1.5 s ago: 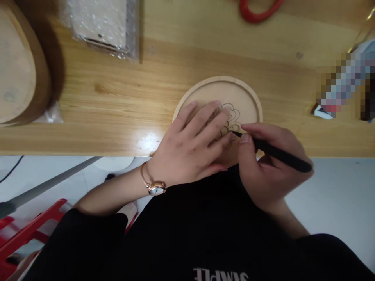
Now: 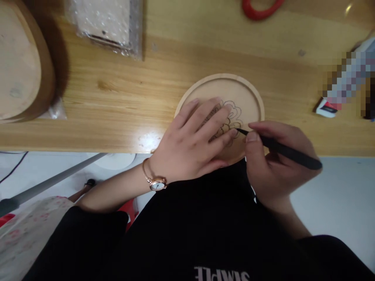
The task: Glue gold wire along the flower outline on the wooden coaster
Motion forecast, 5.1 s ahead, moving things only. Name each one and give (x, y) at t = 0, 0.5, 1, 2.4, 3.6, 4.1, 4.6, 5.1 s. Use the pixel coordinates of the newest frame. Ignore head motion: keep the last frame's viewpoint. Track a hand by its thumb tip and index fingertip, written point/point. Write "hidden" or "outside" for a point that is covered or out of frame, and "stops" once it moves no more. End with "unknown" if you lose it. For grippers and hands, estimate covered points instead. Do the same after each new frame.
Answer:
black tweezers: (278, 148) (290, 155) (289, 155) (272, 148) (285, 146) (279, 146) (283, 141) (281, 143)
thin gold wire: hidden hidden (340, 83) hidden (306, 86) (303, 88) (305, 90) (307, 89)
right hand: (251, 134)/(249, 127) (261, 141)/(262, 133) (262, 141)/(264, 133) (246, 138)/(242, 133) (252, 137)/(255, 134) (250, 137)/(249, 134) (252, 134)/(248, 134) (250, 136)/(245, 136)

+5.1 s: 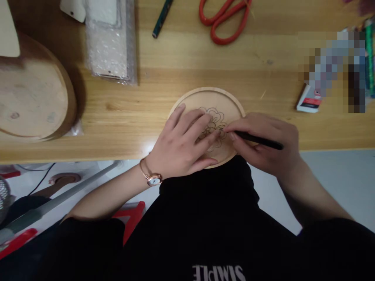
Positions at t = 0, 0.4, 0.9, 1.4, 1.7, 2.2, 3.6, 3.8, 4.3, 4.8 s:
black tweezers: (254, 139) (251, 141) (251, 137) (252, 135) (251, 138) (249, 142) (280, 167) (280, 179) (257, 175) (259, 171)
round wooden coaster with flower outline: (208, 127) (208, 128) (208, 128) (208, 128) (208, 128) (208, 128) (220, 140) (220, 142) (219, 139) (217, 137)
thin gold wire: (262, 94) (257, 80) (241, 68) (241, 68) (247, 72) (245, 71) hidden hidden (270, 84) (304, 68)
left hand: (216, 165)/(219, 133) (217, 164)/(217, 133) (217, 163)/(218, 133) (217, 163)/(218, 133) (216, 163)/(218, 133) (216, 161)/(218, 133) (197, 156)/(184, 130) (217, 170)/(211, 151) (225, 177)/(214, 150) (220, 176)/(215, 149)
right hand: (230, 135)/(223, 136) (231, 140)/(220, 138) (232, 137)/(223, 132) (231, 135)/(225, 131) (234, 138)/(222, 137) (234, 140)/(223, 139) (255, 162)/(255, 158) (253, 170)/(253, 167) (238, 168)/(237, 162) (242, 164)/(237, 157)

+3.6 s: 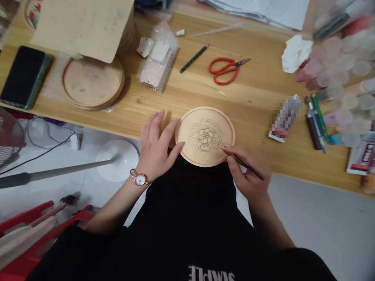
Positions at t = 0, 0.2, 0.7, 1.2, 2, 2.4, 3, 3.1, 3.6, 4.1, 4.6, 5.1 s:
black tweezers: (243, 162) (241, 171) (227, 167) (228, 163) (224, 164) (224, 160) (217, 159) (216, 160) (212, 162) (219, 159) (221, 156) (217, 159)
thin gold wire: hidden hidden (238, 106) (256, 101) (255, 96) (248, 97) (241, 91) (235, 90) (212, 86) (222, 107) (218, 82) (177, 76)
left hand: (187, 147)/(182, 122) (199, 163)/(197, 142) (205, 171)/(200, 145) (201, 170)/(201, 146) (199, 175)/(202, 147) (198, 172)/(202, 148) (198, 172)/(202, 148) (198, 172)/(202, 148) (198, 172)/(202, 149) (198, 172)/(201, 147) stops
right hand: (228, 160)/(225, 151) (226, 165)/(223, 158) (214, 161)/(213, 154) (218, 158)/(214, 149) (210, 156)/(212, 149) (212, 152)/(211, 144) (208, 151)/(204, 144) (207, 152)/(202, 144) (205, 156)/(196, 150) (208, 153)/(204, 146) (209, 150)/(205, 145) (207, 153)/(202, 150)

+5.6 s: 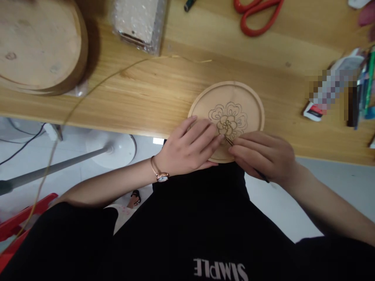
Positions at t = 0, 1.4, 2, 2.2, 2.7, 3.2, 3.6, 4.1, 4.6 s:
black tweezers: (246, 158) (260, 157) (249, 161) (245, 163) (241, 161) (242, 162) (273, 152) (275, 148) (269, 158)
thin gold wire: (144, 60) (161, 73) (154, 85) (153, 83) (153, 107) (135, 111) (143, 103) (147, 106) (132, 109)
right hand: (235, 152)/(231, 156) (241, 147)/(242, 147) (233, 150)/(231, 151) (232, 152)/(231, 152) (230, 156)/(229, 156) (231, 157)/(228, 157) (252, 144)/(256, 139) (256, 142)/(261, 136) (247, 150)/(253, 144)

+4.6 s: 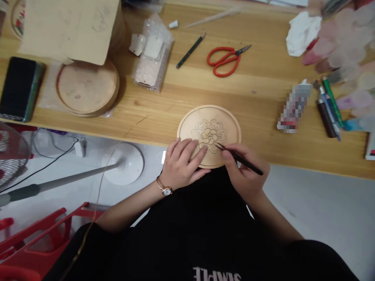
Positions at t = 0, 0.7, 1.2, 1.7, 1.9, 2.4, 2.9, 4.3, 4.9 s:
black tweezers: (239, 158) (230, 158) (229, 158) (228, 159) (228, 159) (229, 155) (231, 153) (229, 152) (226, 146)
thin gold wire: (138, 123) (143, 122) (141, 116) (139, 122) (135, 123) (140, 126) (140, 125) (140, 103) (145, 102)
left hand: (212, 171)/(206, 148) (211, 169)/(205, 147) (211, 170)/(206, 148) (212, 170)/(205, 148) (212, 169)/(205, 147) (212, 168)/(206, 148) (212, 170)/(205, 149) (198, 173)/(203, 151) (199, 174)/(202, 151)
right hand: (223, 153)/(224, 147) (214, 153)/(210, 151) (213, 152)/(208, 149) (213, 153)/(207, 151) (213, 153)/(207, 150) (212, 151)/(208, 147) (214, 148)/(211, 145) (215, 153)/(207, 150) (213, 149)/(205, 148)

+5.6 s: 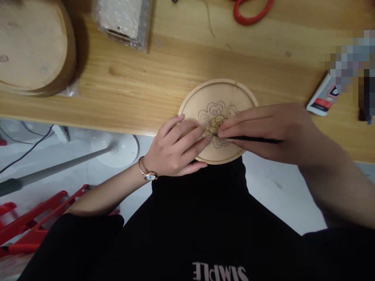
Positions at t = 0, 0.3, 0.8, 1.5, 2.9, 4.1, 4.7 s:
black tweezers: (248, 138) (247, 140) (249, 139) (285, 108) (318, 97) hidden hidden
red-handled scissors: (253, 7) (253, 7) (253, 7) (253, 7) hidden (272, 92) (270, 91)
round wooden coaster with flower outline: (218, 122) (218, 122) (218, 122) (223, 122) (225, 112) (224, 107) (223, 107)
thin gold wire: (210, 23) (201, 25) (190, 18) (155, 10) outside hidden hidden
left hand: (208, 167)/(211, 141) (208, 168)/(211, 139) (209, 169)/(211, 138) (213, 167)/(215, 137) (212, 157)/(212, 121) stops
right hand: (231, 142)/(222, 146) (231, 144)/(222, 145) (235, 142)/(228, 140) (289, 98)/(275, 92) unknown

